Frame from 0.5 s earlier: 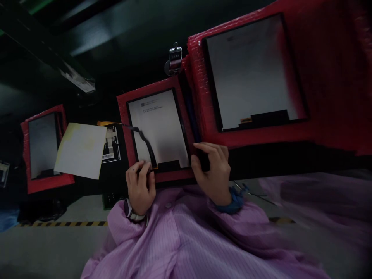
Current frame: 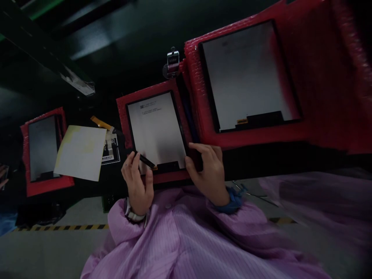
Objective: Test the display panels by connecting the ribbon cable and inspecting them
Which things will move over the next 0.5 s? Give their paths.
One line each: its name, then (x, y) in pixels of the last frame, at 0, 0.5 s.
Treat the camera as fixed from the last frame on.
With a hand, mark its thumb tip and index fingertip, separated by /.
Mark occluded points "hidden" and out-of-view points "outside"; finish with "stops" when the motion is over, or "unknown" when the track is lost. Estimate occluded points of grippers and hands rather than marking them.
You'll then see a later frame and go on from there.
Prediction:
left hand: (148, 171)/(138, 153) (131, 157)/(116, 145)
right hand: (188, 157)/(188, 146) (179, 157)/(184, 142)

